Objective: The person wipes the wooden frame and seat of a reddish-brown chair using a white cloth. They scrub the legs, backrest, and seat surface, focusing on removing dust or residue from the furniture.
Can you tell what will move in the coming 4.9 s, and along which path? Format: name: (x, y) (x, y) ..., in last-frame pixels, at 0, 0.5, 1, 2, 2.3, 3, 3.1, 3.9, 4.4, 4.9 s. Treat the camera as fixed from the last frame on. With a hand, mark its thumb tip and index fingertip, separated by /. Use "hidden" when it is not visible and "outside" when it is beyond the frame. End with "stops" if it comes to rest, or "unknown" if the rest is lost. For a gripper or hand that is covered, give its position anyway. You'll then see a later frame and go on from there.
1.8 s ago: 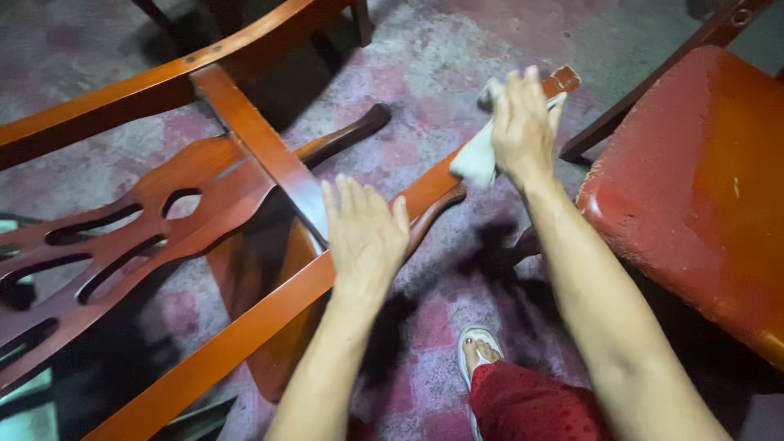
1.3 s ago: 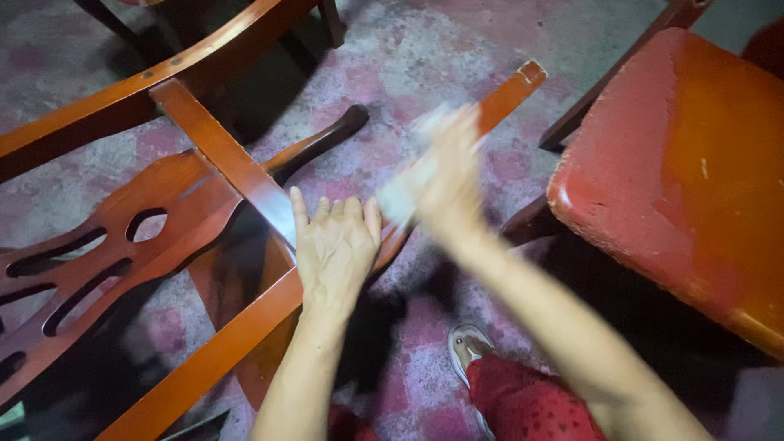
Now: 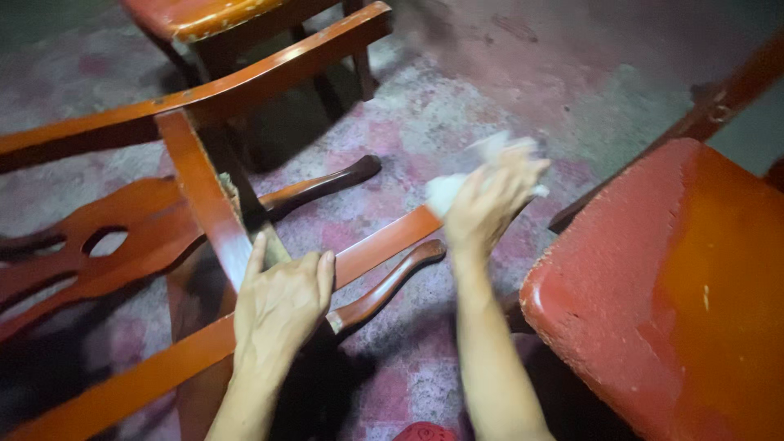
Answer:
white cloth: (478, 180) (419, 211) (287, 296) (199, 236) (204, 243) (213, 277) (234, 322) outside outside (63, 402)
left hand: (328, 257)/(313, 273) (279, 300)/(271, 261) (191, 299)/(169, 260) (171, 251)/(141, 222) (170, 250)/(139, 222) (156, 253)/(130, 227) (131, 284)/(115, 253) outside outside outside
right hand: (477, 167)/(504, 143) (412, 180)/(420, 188) (281, 257)/(285, 252) (210, 232)/(194, 195) (218, 249)/(202, 211) (233, 285)/(208, 251) (259, 319)/(228, 292) outside outside (61, 413)/(77, 401)

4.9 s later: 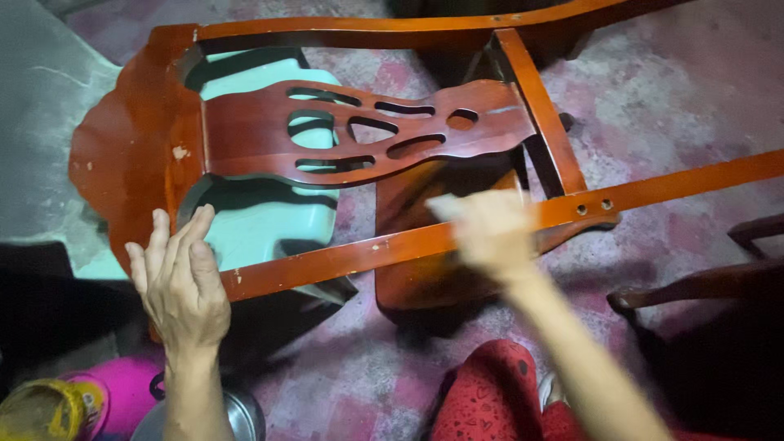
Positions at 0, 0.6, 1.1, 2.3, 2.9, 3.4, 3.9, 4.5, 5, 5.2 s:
white cloth: (456, 212) (301, 256) (495, 210) (415, 229) (564, 204) (413, 243) (595, 202) (405, 242) (286, 254) (292, 247)
left hand: (200, 241)/(210, 209) (222, 234)/(222, 212) (264, 232)/(253, 221) (255, 248)/(252, 215) (303, 232)/(294, 203) (312, 223)/(303, 188) (329, 225)/(318, 192) (92, 307)/(117, 237) (79, 297)/(107, 235) (103, 270)/(112, 223)
right hand: (454, 219)/(465, 214) (297, 265)/(297, 240) (470, 233)/(466, 215) (366, 271)/(356, 246) (541, 228)/(533, 199) (320, 273)/(316, 232) (528, 217)/(526, 207) (295, 270)/(310, 256) (196, 309)/(152, 266) (215, 291)/(165, 253)

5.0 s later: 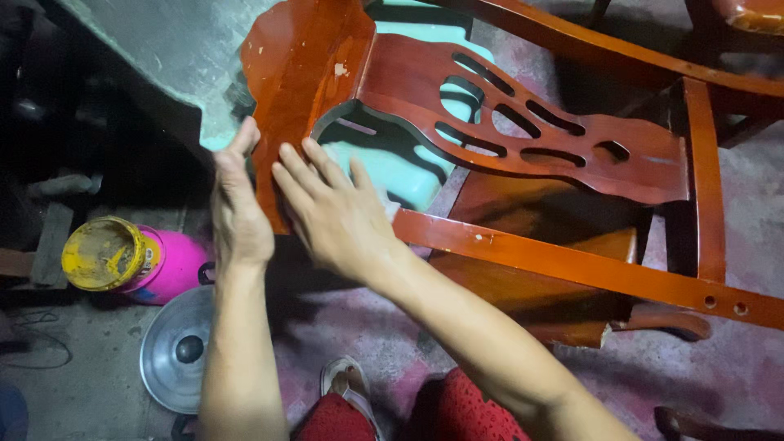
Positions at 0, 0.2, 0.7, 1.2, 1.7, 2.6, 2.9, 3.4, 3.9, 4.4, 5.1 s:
white cloth: (382, 206) (388, 203) (324, 204) hidden hidden (567, 239) (642, 260) (505, 233) (444, 216) (680, 282) (677, 285)
left hand: (216, 160)/(247, 122) (243, 147)/(256, 113) (275, 123)/(263, 74) (347, 186)/(303, 130) (607, 299)/(584, 230) (460, 220)/(451, 174) (453, 224)/(450, 183) (389, 192)/(386, 147) (401, 209)/(394, 168) (642, 308)/(657, 269) (617, 306)/(629, 261)
right hand: (291, 216)/(277, 162) (308, 209)/(288, 157) (272, 125)/(268, 57) (307, 182)/(299, 125) (546, 263)/(563, 231) (503, 256)/(525, 230) (574, 293)/(618, 246) (482, 266)/(484, 226) (394, 244)/(394, 205) (631, 314)/(639, 290) (618, 311)/(648, 274)

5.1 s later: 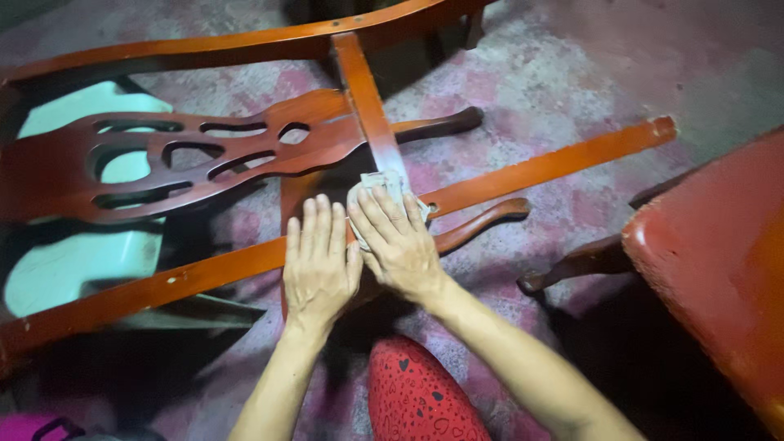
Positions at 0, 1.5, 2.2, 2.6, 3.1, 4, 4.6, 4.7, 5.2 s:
white cloth: (386, 198) (378, 203) (304, 237) (145, 278) (333, 238) (151, 296) (378, 178) (377, 181) (330, 65)
left hand: (356, 244)/(336, 205) (274, 291)/(271, 290) (58, 279)/(43, 260) (10, 274)/(33, 242) (34, 285)/(29, 255) (87, 309)/(73, 277) (344, 238)/(330, 228) (351, 228)/(337, 220) (284, 162)/(261, 118)
right hand: (364, 246)/(356, 205) (385, 211)/(385, 178) (294, 245)/(293, 208) (55, 314)/(85, 305) (329, 256)/(331, 208) (139, 310)/(115, 279) (378, 193)/(403, 141) (370, 182)/(409, 138) (318, 41)/(348, 49)

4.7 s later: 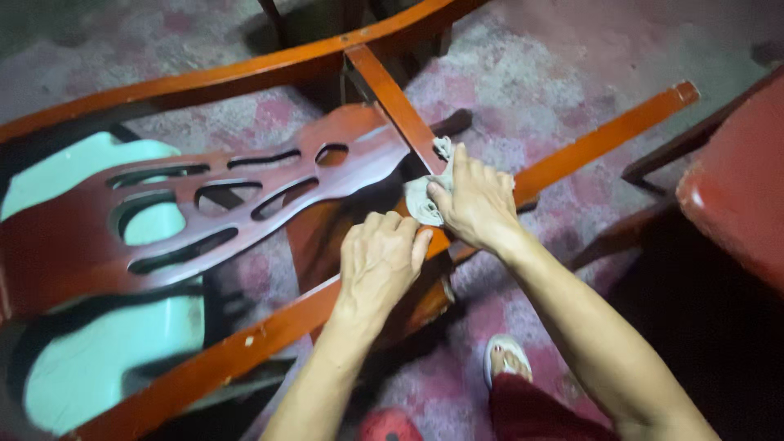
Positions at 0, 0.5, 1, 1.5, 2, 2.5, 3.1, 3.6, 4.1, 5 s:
white cloth: (435, 187) (355, 84) (371, 109) (388, 122) (149, 172) (75, 242) (69, 210) (244, 152) (322, 165) (440, 167)
left hand: (429, 236)/(413, 230) (335, 182)/(301, 142) (336, 180)/(301, 141) (264, 224)/(237, 179) (128, 289)/(54, 230) (45, 273)/(3, 212) (64, 272)/(9, 216) (183, 246)/(115, 197) (267, 219)/(216, 179) (413, 215)/(401, 181)
right hand: (430, 189)/(461, 142) (345, 61)/(370, 66) (364, 114)/(366, 69) (365, 152)/(358, 111) (125, 220)/(90, 180) (136, 269)/(87, 242) (68, 258)/(29, 214) (262, 155)/(255, 145) (331, 174)/(321, 175) (419, 206)/(426, 179)

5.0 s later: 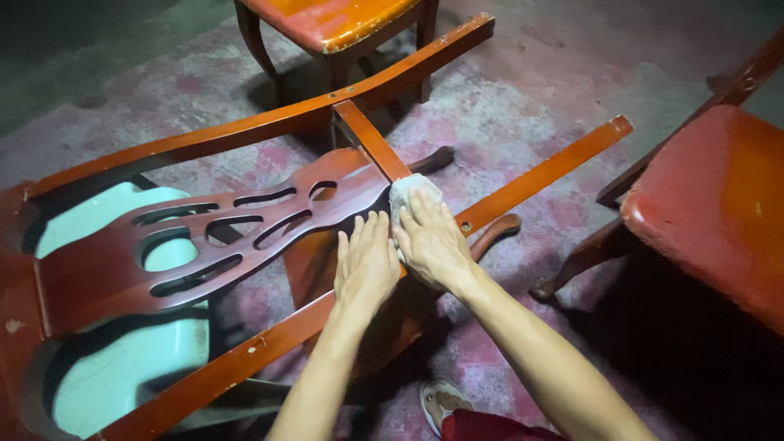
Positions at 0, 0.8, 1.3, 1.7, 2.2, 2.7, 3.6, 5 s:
white cloth: (414, 198) (508, 180) (484, 195) (418, 188) (426, 204) (387, 162) (346, 131) (591, 135)
left hand: (392, 242)/(380, 213) (392, 243)/(378, 208) (396, 243)/(377, 209) (398, 242)/(380, 208) (391, 234)/(370, 201) (402, 231)/(380, 190) (400, 217)/(378, 179) (498, 230)/(503, 196)
right hand: (397, 235)/(403, 209) (507, 181)/(503, 174) (485, 190)/(492, 188) (406, 190)/(412, 169) (444, 231)/(421, 205) (393, 184)/(383, 166) (346, 138)/(338, 124) (582, 152)/(599, 127)

